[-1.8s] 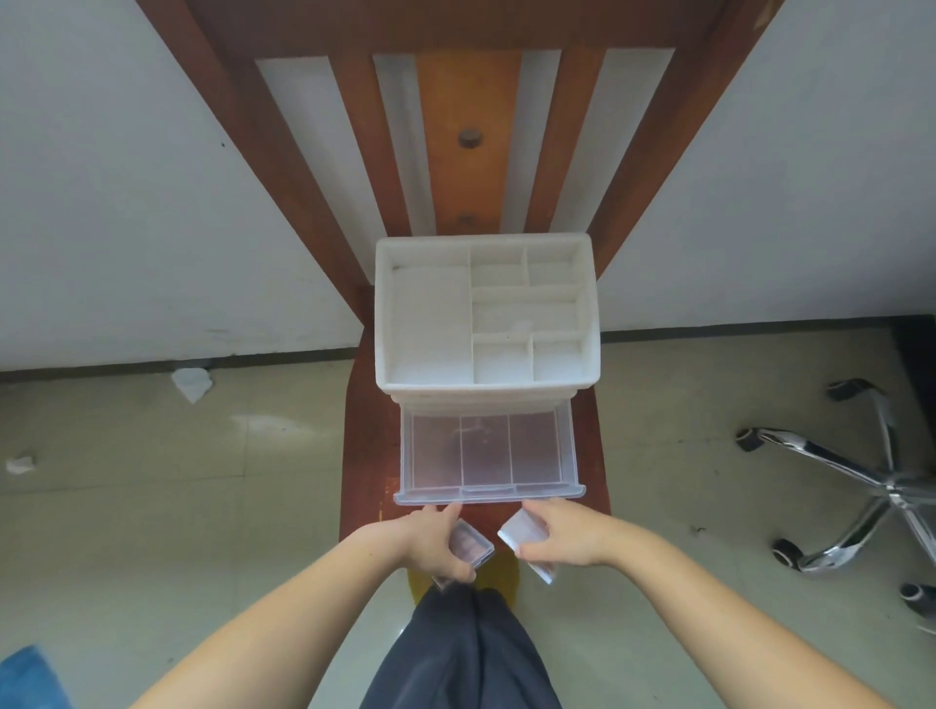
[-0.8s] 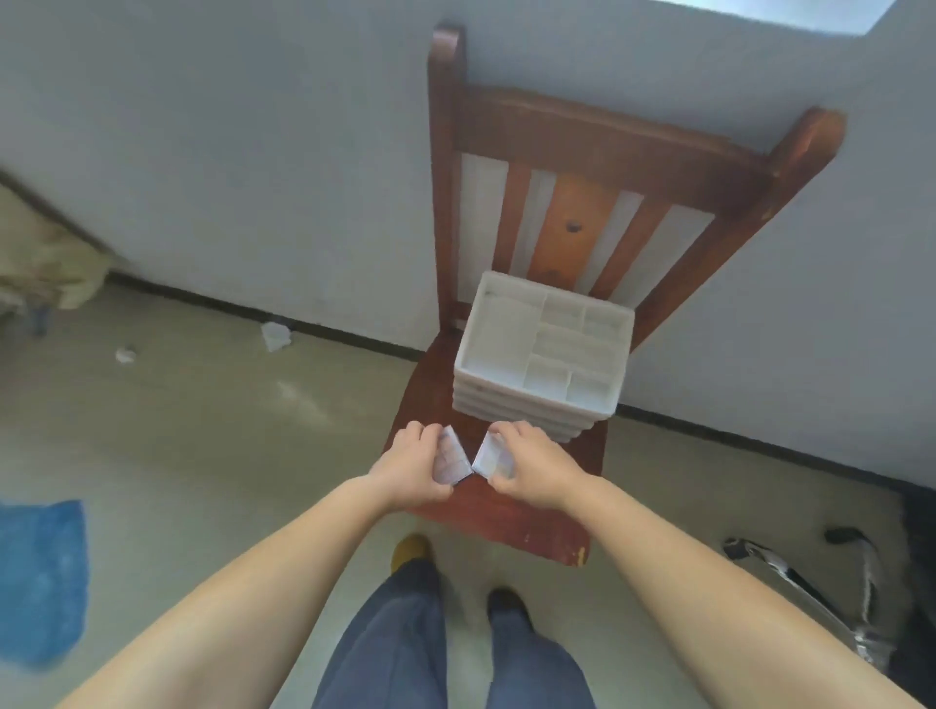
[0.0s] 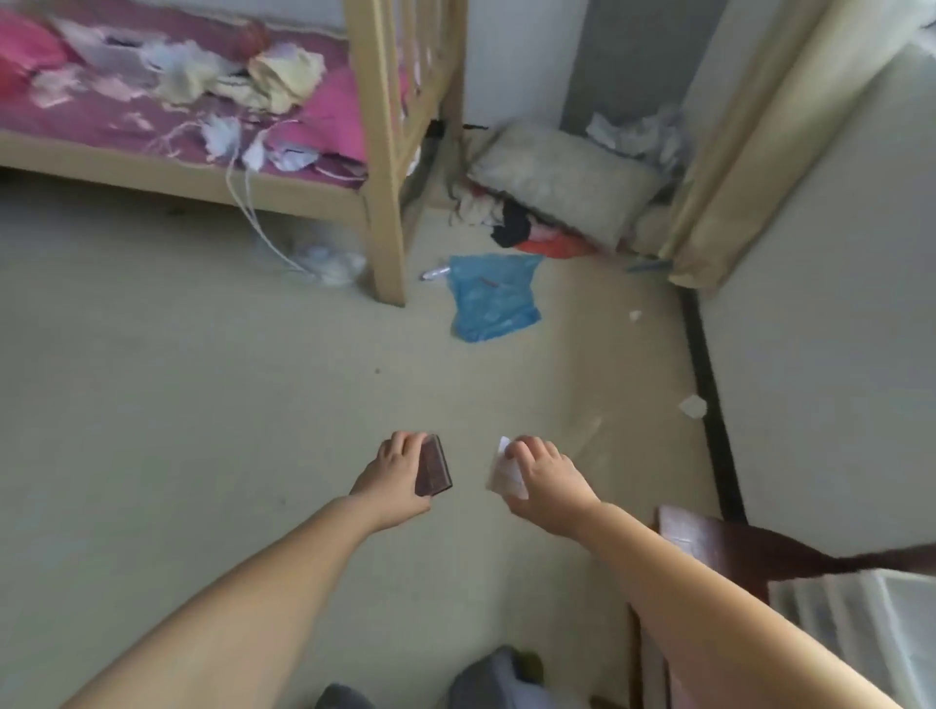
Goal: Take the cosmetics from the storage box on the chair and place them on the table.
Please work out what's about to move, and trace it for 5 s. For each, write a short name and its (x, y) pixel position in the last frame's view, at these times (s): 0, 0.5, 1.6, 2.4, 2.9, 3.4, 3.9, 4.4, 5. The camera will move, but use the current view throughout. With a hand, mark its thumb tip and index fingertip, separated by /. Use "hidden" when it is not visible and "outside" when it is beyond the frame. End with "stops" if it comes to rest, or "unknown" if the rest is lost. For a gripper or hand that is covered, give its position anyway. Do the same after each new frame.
dark nine-pan eyeshadow palette: (433, 466) outside outside outside outside outside outside outside hidden
clear pale eyeshadow palette: (506, 469) outside outside outside outside outside outside outside hidden
left hand: (430, 491)/(427, 435) outside outside outside outside outside outside outside outside
right hand: (505, 490)/(509, 450) (18, 564)/(9, 511) outside outside outside outside outside outside outside

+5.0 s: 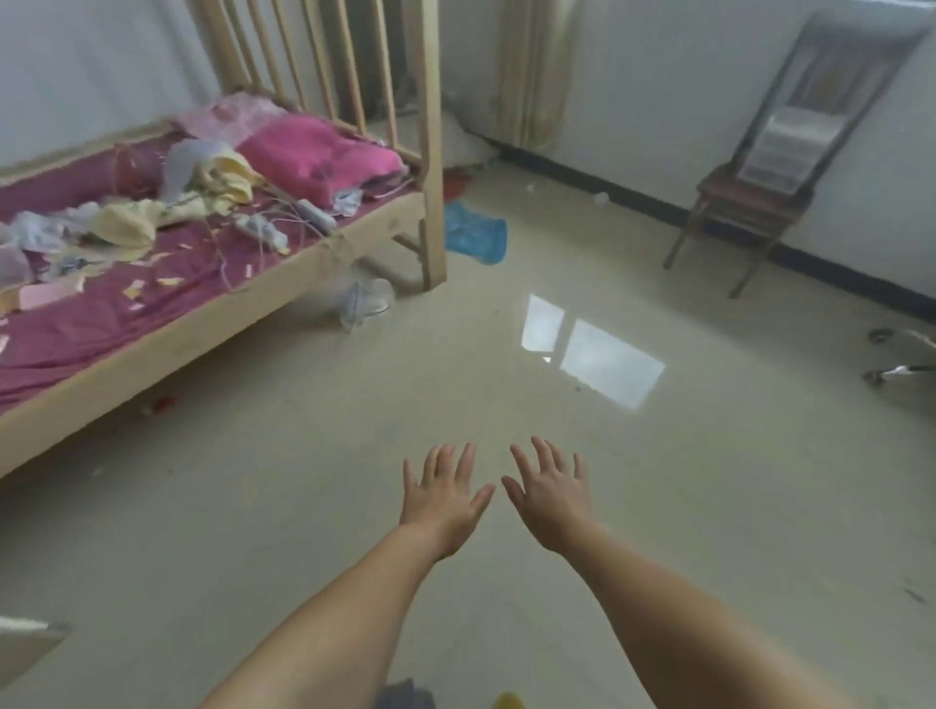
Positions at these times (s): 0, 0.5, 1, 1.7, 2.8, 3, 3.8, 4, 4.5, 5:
tan four-pan palette: hidden hidden hidden hidden hidden hidden (783, 145) (783, 145) (768, 177) (762, 171)
clear plastic drawer: hidden (772, 179) (772, 179) (772, 179) (791, 157) (794, 150) (794, 140) (803, 119) stops
left hand: (488, 480)/(466, 438) (616, 340)/(608, 315) (709, 247)/(704, 233) (753, 161)/(748, 154) (773, 144)/(787, 135) (772, 145)/(788, 135) (772, 146)/(788, 133) (767, 167)/(776, 168) (752, 196)/(761, 185) (758, 186)/(743, 195)
right hand: (505, 473)/(516, 438) (649, 346)/(661, 337) (741, 260)/(751, 261) (785, 174)/(790, 179) (781, 177)/(776, 182) (779, 181)/(777, 176) (770, 192)/(763, 195) (788, 178)/(780, 179) (771, 193)/(774, 190) (770, 186)/(773, 199)

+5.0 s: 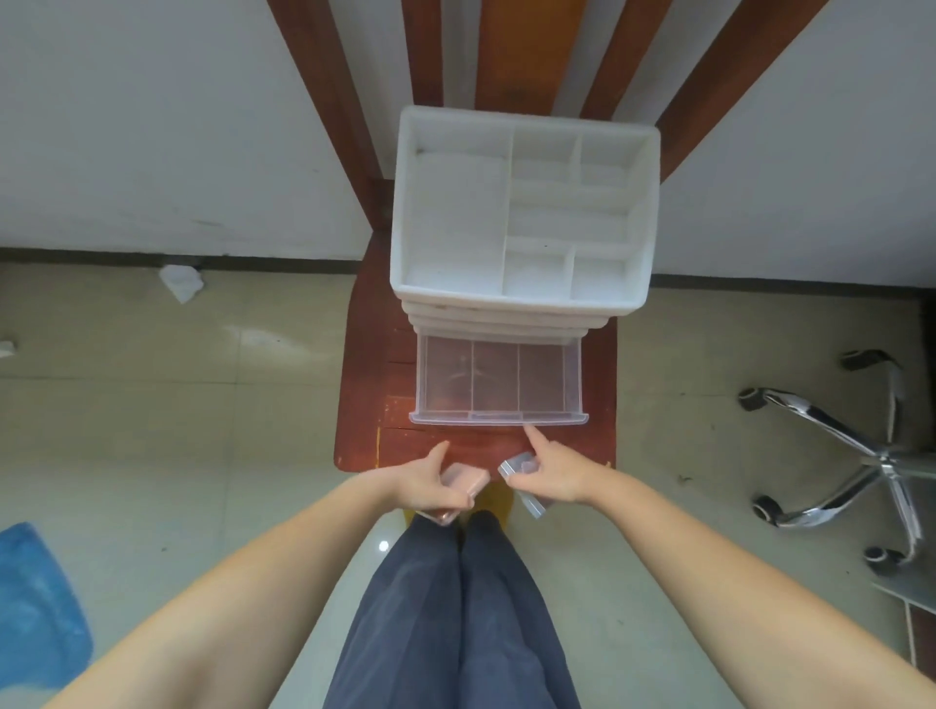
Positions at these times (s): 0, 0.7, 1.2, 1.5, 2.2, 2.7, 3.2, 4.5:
tan four-pan palette: (461, 484) (438, 402) (210, 551) outside outside outside hidden hidden
silver mirrored compact: (522, 479) (502, 393) (313, 453) outside outside outside hidden hidden
left hand: (473, 504)/(448, 440) (442, 436)/(415, 349) (280, 557)/(197, 499) outside outside outside unknown
right hand: (505, 477)/(523, 423) (492, 416)/(510, 362) (327, 495)/(297, 403) outside/(207, 697) outside outside unknown

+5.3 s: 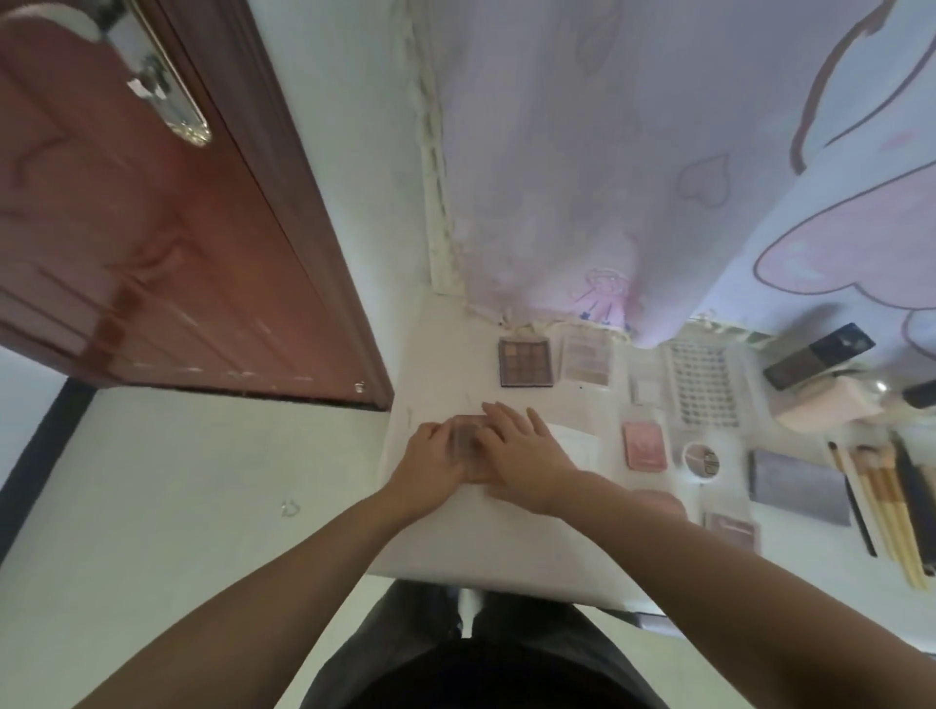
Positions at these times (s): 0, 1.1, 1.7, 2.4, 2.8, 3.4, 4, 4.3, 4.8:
dark nine-pan eyeshadow palette: (525, 363) (525, 363) (525, 363) (496, 371) (456, 414) (419, 413) stops
tan four-pan palette: (471, 446) (459, 368) (445, 342) stops
silver mirrored compact: (575, 447) (575, 447) (575, 447) (575, 447) (575, 447) (575, 447) (575, 447) (551, 453) (512, 427)
left hand: (472, 449)/(460, 416) (439, 346)/(473, 359) (415, 351)/(424, 354) (481, 369)/(501, 378) (445, 381)/(483, 398) (388, 424)/(411, 417) (457, 431)/(477, 419) (520, 471)/(546, 478) (498, 398)/(537, 412)
right hand: (483, 478)/(473, 423) (500, 336)/(492, 335) (469, 307)/(471, 317) (496, 395)/(497, 359) (463, 408)/(465, 380) (430, 347)/(422, 361) (532, 412)/(529, 408) (548, 488)/(560, 461) (487, 452)/(497, 416)

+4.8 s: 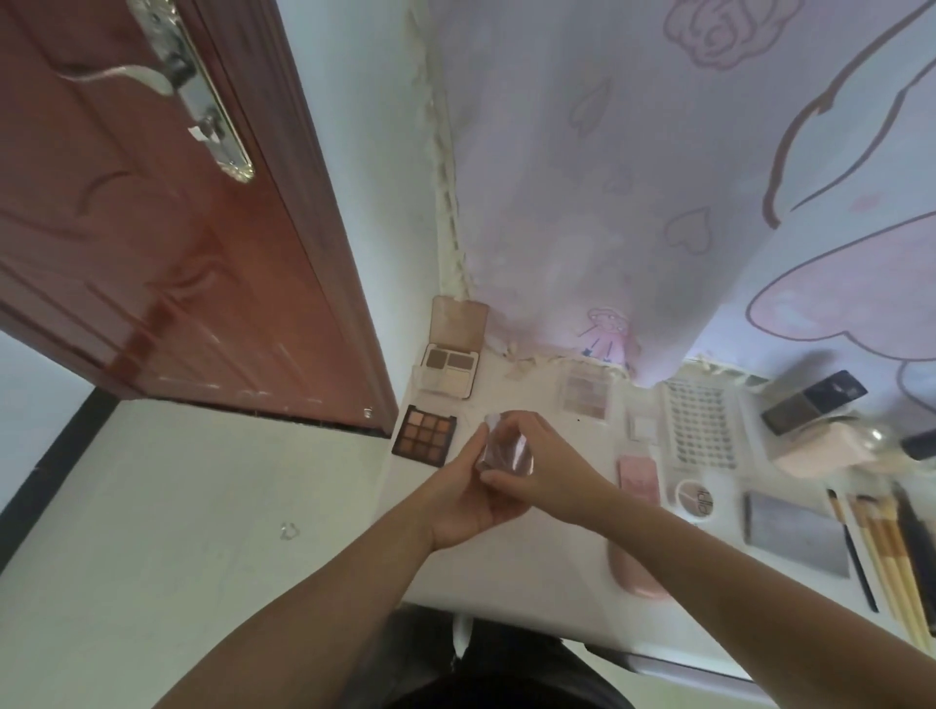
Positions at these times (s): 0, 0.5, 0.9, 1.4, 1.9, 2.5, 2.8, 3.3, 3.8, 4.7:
clear pale eyeshadow palette: (586, 389) (586, 389) (586, 389) (586, 389) (586, 389) (586, 389) (586, 389) (586, 389) (586, 389) (568, 402)
silver mirrored compact: (506, 450) (496, 442) (475, 448) (463, 445) (441, 418) (411, 488) (405, 506) (412, 512) (409, 494) (409, 494)
left hand: (494, 422)/(532, 439) (473, 417)/(518, 434) (460, 413)/(500, 427) (460, 409)/(494, 412) (427, 386)/(473, 413) (388, 460)/(425, 475) (370, 499)/(394, 515) (375, 504)/(394, 518) (365, 454)/(386, 451) (550, 385)/(565, 390)
right hand: (480, 473)/(492, 439) (460, 455)/(484, 441) (438, 458)/(456, 431) (423, 441)/(441, 409) (418, 443)/(428, 409) (444, 410)/(438, 427) (414, 434)/(423, 456) (452, 510)/(440, 501) (492, 477)/(474, 475) (577, 421)/(570, 387)

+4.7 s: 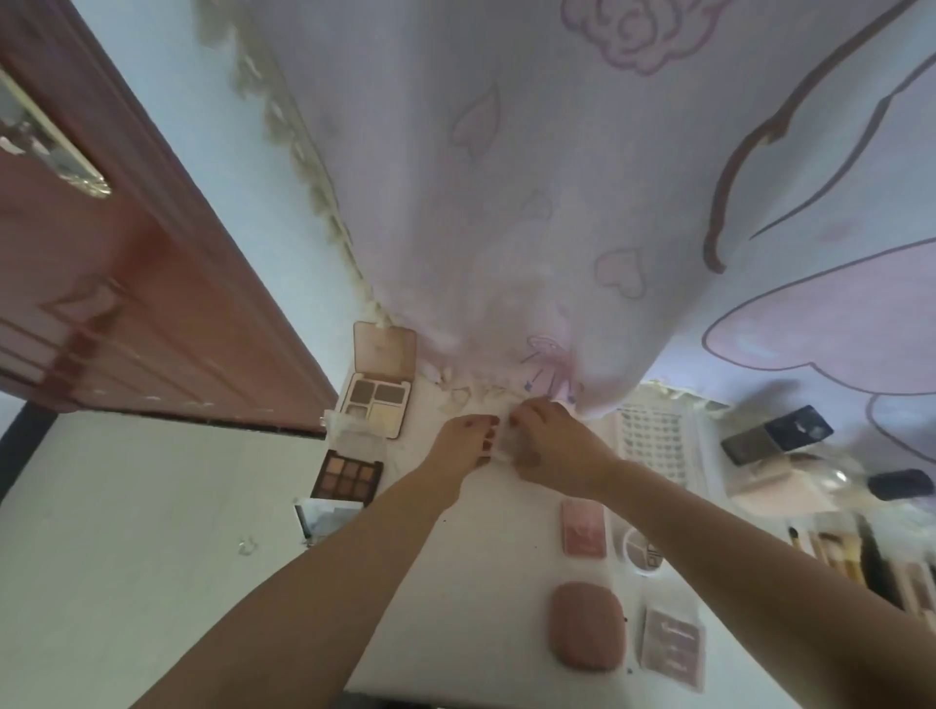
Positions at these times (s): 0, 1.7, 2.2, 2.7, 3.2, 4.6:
clear pale eyeshadow palette: (510, 437) (452, 411) stops
small pink blush compact: (584, 528) (584, 528) (584, 528) (499, 502) (428, 509) (402, 498)
small clear plastic case: (592, 462) (592, 462) (592, 462) (592, 462) hidden (536, 447)
right hand: (518, 462)/(512, 421) (484, 378)/(487, 384) (579, 557)/(572, 505) (490, 528)/(497, 497) (449, 440)/(444, 455) (536, 433)/(536, 442)

